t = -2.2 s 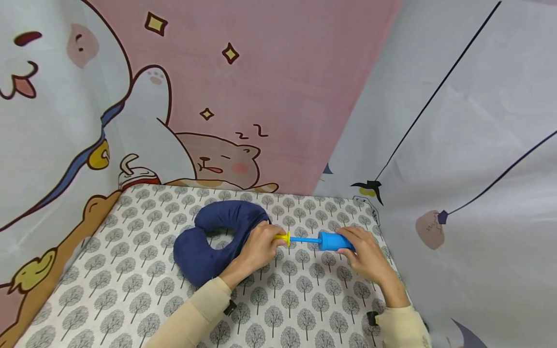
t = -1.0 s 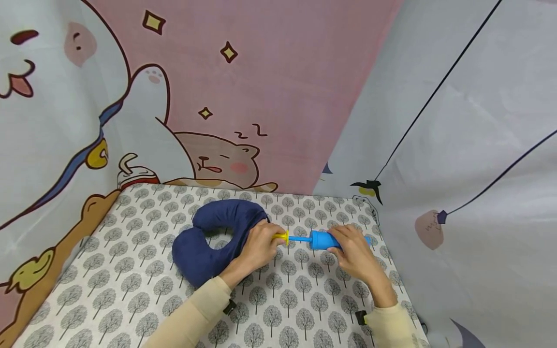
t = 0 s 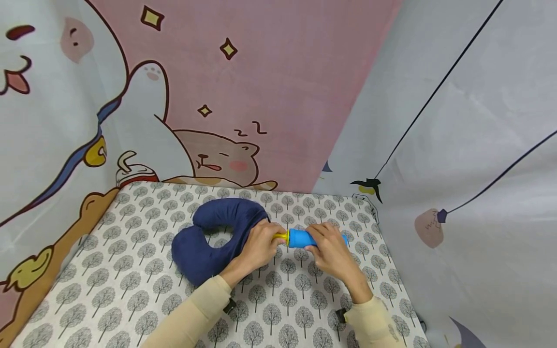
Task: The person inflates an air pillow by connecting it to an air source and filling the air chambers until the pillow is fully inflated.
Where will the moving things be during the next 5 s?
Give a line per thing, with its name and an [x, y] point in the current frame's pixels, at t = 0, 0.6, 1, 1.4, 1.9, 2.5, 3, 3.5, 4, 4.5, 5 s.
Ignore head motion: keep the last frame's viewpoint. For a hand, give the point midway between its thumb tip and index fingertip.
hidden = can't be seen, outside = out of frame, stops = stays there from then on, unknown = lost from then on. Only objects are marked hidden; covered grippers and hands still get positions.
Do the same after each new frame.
left hand: [292, 238] [292, 239] [292, 240] [292, 242] [293, 242] [290, 240] [274, 239] [264, 231] [257, 232] [257, 236] [259, 237]
right hand: [311, 240] [308, 241] [297, 242] stops

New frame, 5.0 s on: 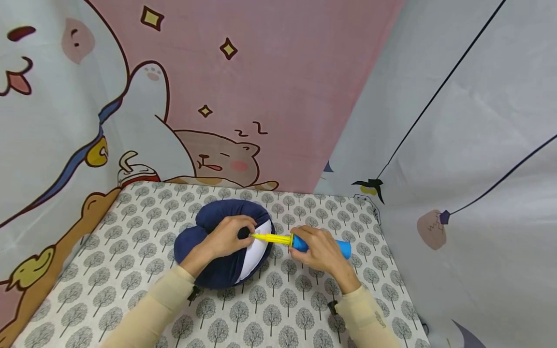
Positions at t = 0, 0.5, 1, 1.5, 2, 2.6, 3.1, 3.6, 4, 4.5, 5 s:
blue hand pump with yellow nozzle: [303, 243] [304, 243] [304, 239] [304, 240] [304, 244] [315, 260] [331, 316] [325, 303] [323, 291] [324, 285] [351, 243]
right hand: [296, 243] [296, 242] [296, 239] [297, 239] [299, 250] [312, 248] [325, 253] [327, 280] [327, 294] [329, 286] [358, 243]

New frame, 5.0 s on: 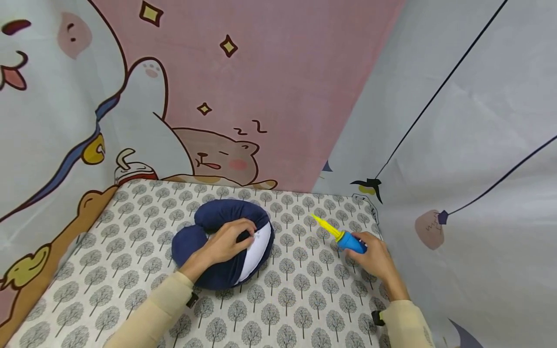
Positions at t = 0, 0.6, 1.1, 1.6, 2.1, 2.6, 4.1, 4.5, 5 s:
right hand: [357, 243] [357, 231] [356, 234] [354, 228] [315, 228] [277, 234] [266, 236] stops

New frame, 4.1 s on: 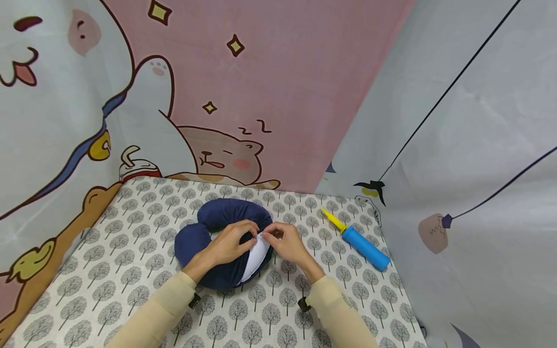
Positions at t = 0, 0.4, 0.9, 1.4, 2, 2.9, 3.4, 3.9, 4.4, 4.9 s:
right hand: [268, 235] [268, 236] [267, 237] [265, 237] [263, 238] [269, 244] [269, 248] [266, 249] [267, 250] [273, 245]

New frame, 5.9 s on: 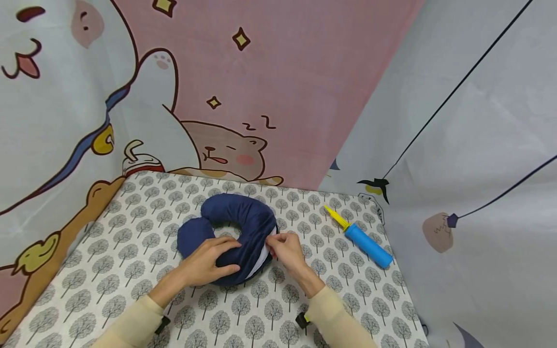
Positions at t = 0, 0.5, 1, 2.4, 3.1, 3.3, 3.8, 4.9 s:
navy U-shaped inflatable neck pillow: [230, 241] [230, 240] [231, 241] [234, 230] [228, 226] stops
left hand: [246, 256] [246, 257] [246, 256] [247, 250] [226, 250] [226, 252] [226, 253] [266, 221]
right hand: [271, 242] [269, 242] [279, 252] [295, 237] [287, 236] [283, 234] [278, 232] [279, 233]

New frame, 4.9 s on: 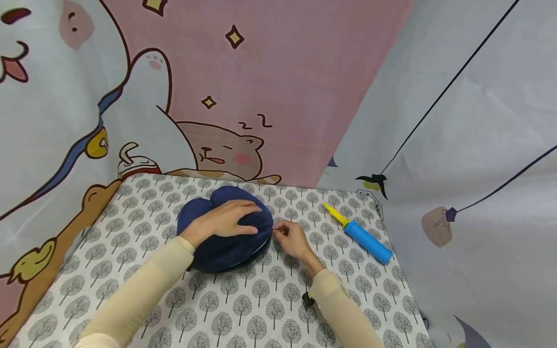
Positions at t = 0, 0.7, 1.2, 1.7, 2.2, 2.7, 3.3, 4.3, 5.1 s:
left hand: [265, 221] [279, 225] [276, 223] [275, 219] [280, 225] [274, 207] [282, 220] [273, 207] [284, 222]
right hand: [278, 232] [280, 229] [281, 228] [279, 232] [283, 228] [275, 233] [281, 226] [278, 230] [286, 223]

